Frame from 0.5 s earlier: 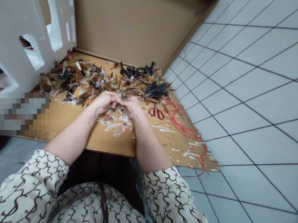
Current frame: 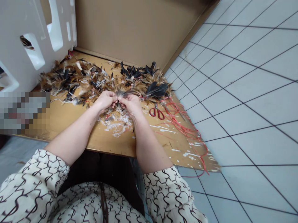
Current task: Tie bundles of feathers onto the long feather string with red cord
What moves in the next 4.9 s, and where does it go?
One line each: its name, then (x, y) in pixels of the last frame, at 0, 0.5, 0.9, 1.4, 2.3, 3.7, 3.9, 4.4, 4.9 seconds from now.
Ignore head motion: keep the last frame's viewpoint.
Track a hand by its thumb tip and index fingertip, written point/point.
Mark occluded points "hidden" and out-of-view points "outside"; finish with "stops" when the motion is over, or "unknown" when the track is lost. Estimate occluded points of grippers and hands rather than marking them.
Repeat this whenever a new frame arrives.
small bundle of brown feathers: (122, 92) (123, 93) (125, 95) (128, 94) (128, 93) (116, 84) stops
left hand: (117, 99)/(117, 100) (118, 99)/(117, 98) (120, 100)/(116, 100) (122, 103)/(119, 102) (121, 101)/(121, 101) (113, 93)/(113, 93) (112, 92)/(112, 92) (112, 92)/(111, 92) (115, 92)/(112, 92)
right hand: (114, 96)/(120, 99) (114, 96)/(120, 100) (115, 98)/(120, 98) (118, 95)/(122, 99) (118, 93)/(122, 99) (131, 96)/(133, 97) (133, 94)/(136, 96) (122, 105)/(122, 104) (115, 104)/(117, 104)

